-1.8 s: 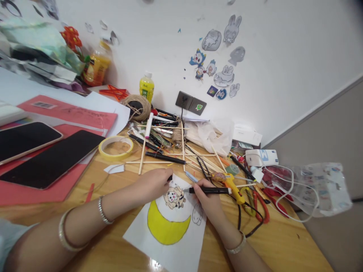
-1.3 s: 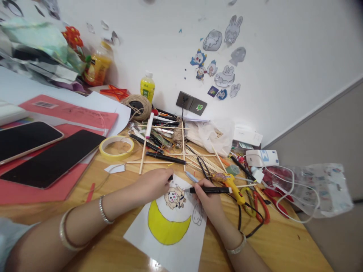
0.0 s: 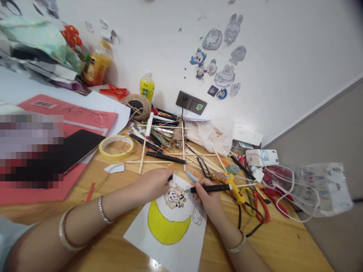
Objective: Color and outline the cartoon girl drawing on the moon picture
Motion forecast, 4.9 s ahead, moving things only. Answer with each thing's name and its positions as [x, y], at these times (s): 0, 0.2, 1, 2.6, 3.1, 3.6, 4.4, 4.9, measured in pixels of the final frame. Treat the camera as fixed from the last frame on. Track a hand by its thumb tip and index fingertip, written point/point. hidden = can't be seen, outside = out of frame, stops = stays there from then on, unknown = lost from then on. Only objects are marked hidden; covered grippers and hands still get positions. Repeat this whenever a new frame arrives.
black marker pen: [210, 188] [209, 189] [210, 190] [183, 194] hidden hidden hidden hidden
small black marker cap: [170, 178] [169, 177] [170, 180] [161, 166] stops
smartphone in a pale case: [27, 140] [27, 140] [27, 140] outside outside [113, 126] [183, 117] [173, 118]
left hand: [165, 182]/[169, 184] [165, 182]/[169, 183] [164, 187]/[169, 185] outside [7, 149]/[11, 119] [127, 109]/[116, 98] [176, 95]/[197, 102] [160, 103]/[169, 98]
right hand: [194, 183]/[195, 191] [194, 183]/[196, 192] [194, 184]/[194, 195] [189, 190]/[180, 182] unknown

